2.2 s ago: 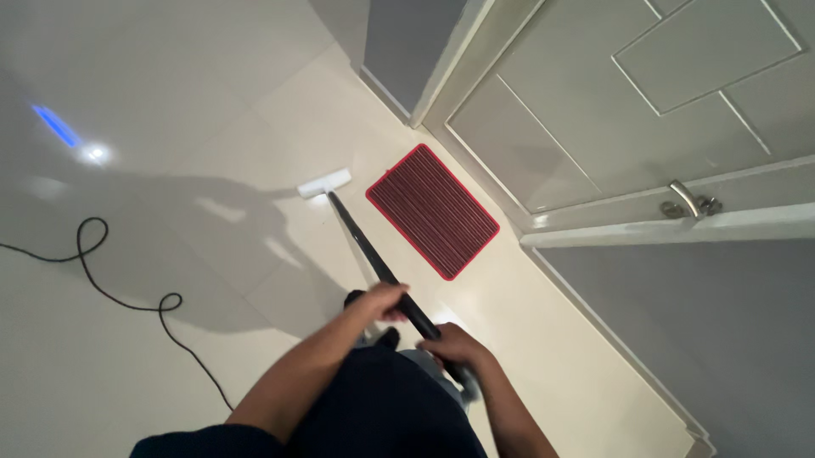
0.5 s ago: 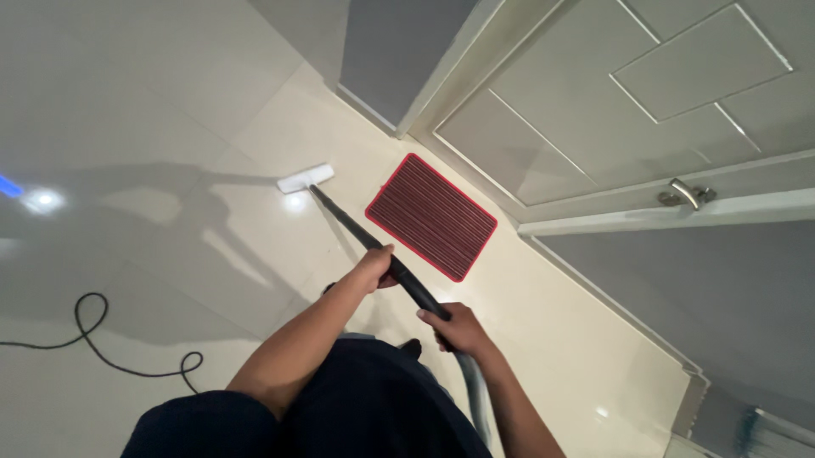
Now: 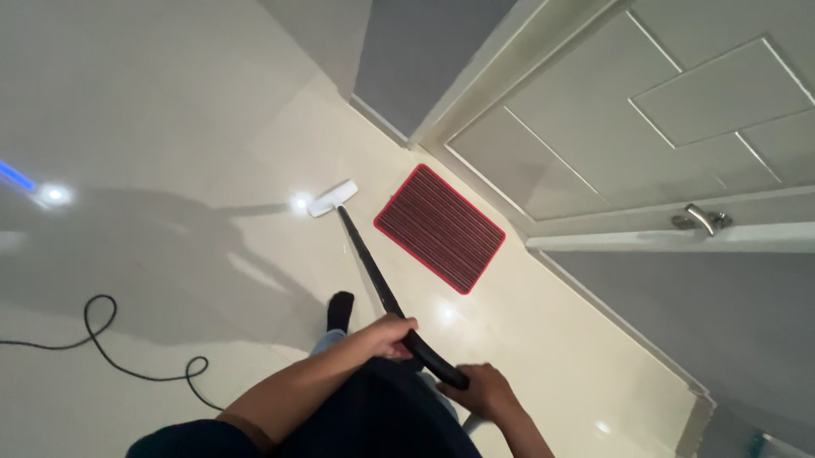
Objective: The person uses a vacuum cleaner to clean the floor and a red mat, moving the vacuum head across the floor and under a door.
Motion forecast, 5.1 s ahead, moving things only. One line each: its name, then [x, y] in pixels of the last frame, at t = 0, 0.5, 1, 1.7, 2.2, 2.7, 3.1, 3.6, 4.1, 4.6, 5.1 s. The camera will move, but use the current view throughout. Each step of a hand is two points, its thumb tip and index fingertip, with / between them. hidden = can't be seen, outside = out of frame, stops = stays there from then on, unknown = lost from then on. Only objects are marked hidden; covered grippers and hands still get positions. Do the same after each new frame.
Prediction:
black vacuum wand with white floor head: [381, 286] [374, 247] [343, 202] [338, 176] [382, 250] [413, 272] [430, 291] [453, 294] [448, 303] [455, 279] [470, 316]
left hand: [418, 325]/[415, 335] [407, 278]/[401, 290] [371, 219]/[368, 233] [365, 206]/[354, 212] [416, 312]/[408, 318] [433, 310]/[412, 304] [456, 329]/[420, 308] [468, 333]/[433, 303] [462, 355]/[430, 323] [467, 309]/[433, 285] [497, 355]/[471, 345]
right hand: [442, 390]/[459, 391] [416, 334]/[431, 348] [374, 266]/[394, 281] [370, 248]/[387, 266] [412, 367]/[421, 383] [433, 378]/[442, 394] [456, 402]/[461, 422] [465, 405]/[469, 426] [469, 423]/[470, 433] [477, 381]/[480, 396] [513, 429]/[512, 430]

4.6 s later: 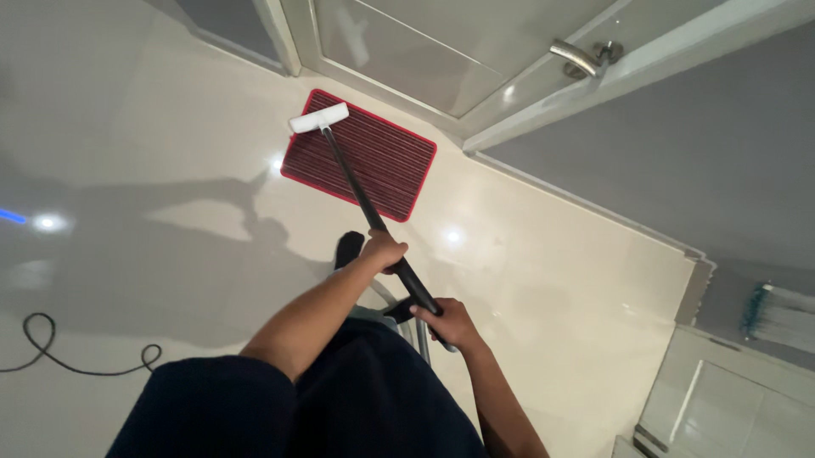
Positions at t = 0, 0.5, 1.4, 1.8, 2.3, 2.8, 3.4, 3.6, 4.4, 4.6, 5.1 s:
black vacuum wand with white floor head: [373, 219] [412, 250] [408, 211] [408, 189] [410, 241] [402, 227] [374, 199] [390, 232] [401, 225] [410, 261] [429, 254]
left hand: [404, 245]/[366, 232] [456, 279]/[431, 278] [445, 252]/[438, 263] [441, 229]/[435, 238] [448, 286]/[417, 274] [442, 270]/[422, 273] [407, 241]/[361, 220] [439, 291]/[410, 277] [426, 270]/[399, 239] [441, 319]/[419, 283] [455, 288]/[432, 281]
right hand: [414, 312]/[426, 326] [478, 346]/[481, 347] [467, 301]/[470, 306] [463, 274]/[472, 286] [472, 345]/[476, 345] [450, 323]/[461, 333] [407, 279]/[424, 293] [436, 329]/[442, 334] [429, 314]/[440, 329] [439, 364]/[451, 367] [461, 348]/[472, 359]

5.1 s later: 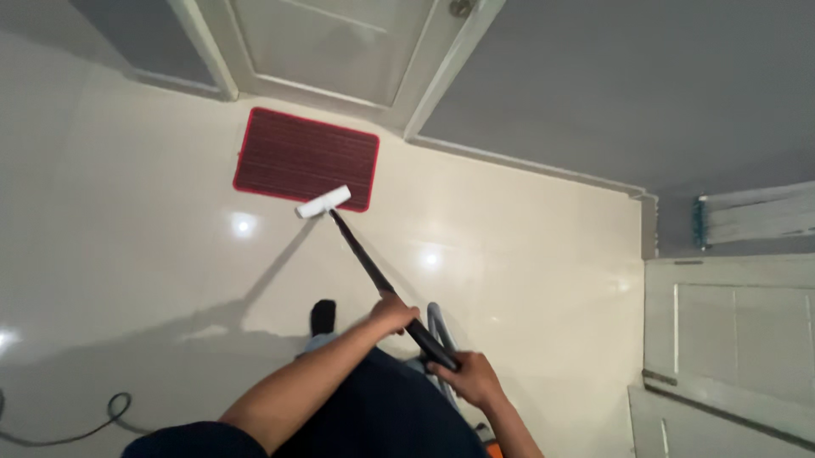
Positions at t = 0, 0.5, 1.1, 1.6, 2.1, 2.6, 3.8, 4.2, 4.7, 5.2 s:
black vacuum wand with white floor head: [381, 281] [417, 292] [390, 269] [362, 216] [371, 238] [367, 252] [375, 299] [366, 236] [340, 254] [325, 326]
left hand: [417, 308]/[394, 307] [452, 313]/[409, 294] [421, 309]/[389, 298] [387, 257]/[355, 239] [398, 275]/[362, 245] [391, 297]/[357, 267] [399, 353]/[363, 319] [385, 280]/[352, 249] [353, 291]/[325, 262] [349, 386]/[314, 350]
right hand: [429, 368]/[445, 375] [470, 367]/[480, 377] [432, 360]/[433, 361] [381, 300]/[394, 319] [386, 316]/[396, 341] [381, 348]/[396, 365] [394, 411]/[403, 418] [375, 324]/[383, 347] [334, 340]/[342, 364] [339, 457]/outside

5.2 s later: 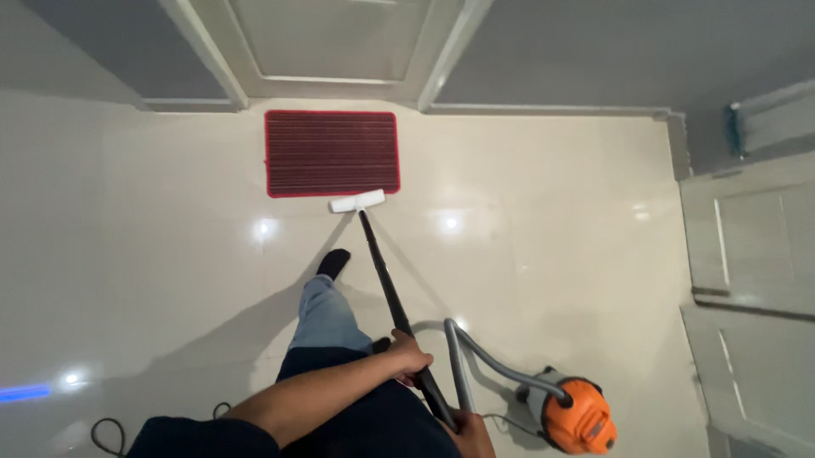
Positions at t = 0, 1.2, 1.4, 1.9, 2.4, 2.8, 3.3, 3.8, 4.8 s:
black vacuum wand with white floor head: [395, 305] [337, 321] [340, 337] [290, 262] [291, 267] [335, 333] [352, 285] [324, 242] [382, 290]
left hand: [430, 355]/[389, 330] [367, 376]/[345, 358] [368, 392]/[334, 359] [323, 298]/[285, 273] [325, 305]/[288, 282] [374, 371]/[358, 382] [389, 320]/[380, 332] [353, 270]/[336, 276] [415, 312]/[408, 322]
right hand: [436, 419]/[446, 427] [363, 438]/[371, 441] [373, 456]/outside [309, 359]/[325, 376] [311, 362]/[327, 378] [373, 439]/[395, 455] [391, 386]/[404, 402] [346, 325]/[364, 343] [425, 379]/[436, 397]

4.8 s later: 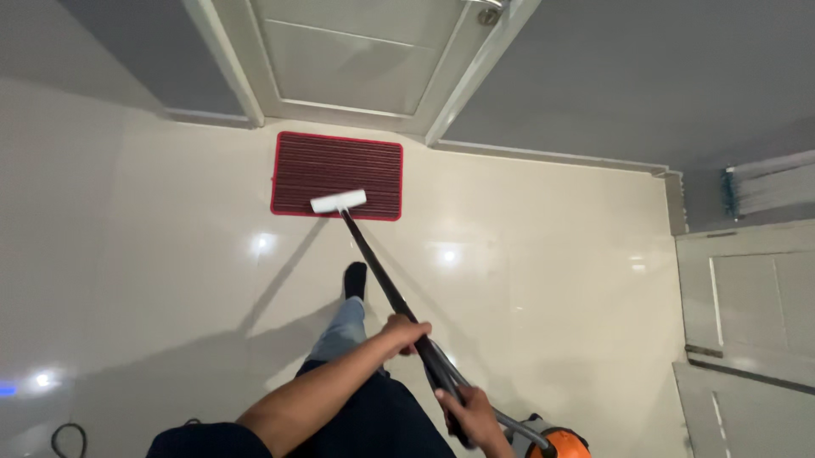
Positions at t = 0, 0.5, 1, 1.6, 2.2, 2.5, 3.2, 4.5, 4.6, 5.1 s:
black vacuum wand with white floor head: [399, 303] [383, 228] [392, 223] [453, 252] [433, 201] [451, 215] [512, 284] [499, 271] [502, 273] [466, 260]
left hand: [429, 326]/[420, 335] [402, 238]/[397, 250] [419, 239]/[421, 251] [502, 271]/[500, 282] [459, 212]/[459, 235] [480, 225]/[480, 238] [550, 291]/[550, 301] [551, 287]/[547, 301] [555, 291]/[552, 303] [505, 268]/[506, 280]
right hand: [438, 392]/[448, 411] [402, 288]/[416, 310] [420, 287]/[435, 307] [526, 314]/[541, 329] [480, 250]/[495, 270] [506, 259]/[519, 277] [586, 335]/[605, 348] [577, 324]/[590, 332] [580, 327]/[584, 330] [537, 304]/[555, 314]

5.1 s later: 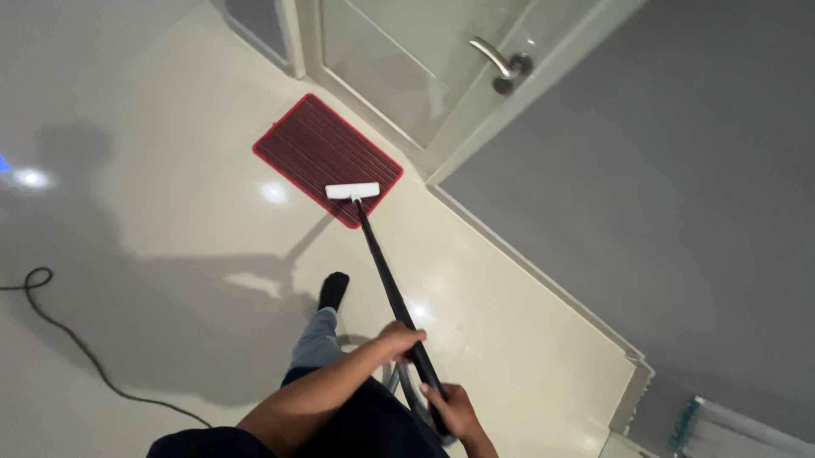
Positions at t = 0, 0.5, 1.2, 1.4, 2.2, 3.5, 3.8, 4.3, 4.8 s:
black vacuum wand with white floor head: [396, 302] [352, 234] [384, 303] [364, 279] [378, 291] [438, 376] [450, 315] [485, 398] [512, 375]
left hand: [425, 335]/[418, 346] [375, 249]/[368, 263] [430, 354]/[426, 368] [408, 321]/[405, 345] [429, 340]/[417, 360] [464, 427]/[438, 397] [470, 359]/[452, 320] outside/[470, 413] [522, 413]/[493, 382]
right hand: [424, 387]/[434, 409] [371, 292]/[389, 315] [441, 408]/[455, 417] [422, 377]/[438, 389] [427, 376]/[436, 388] outside [456, 392]/[462, 418] outside outside

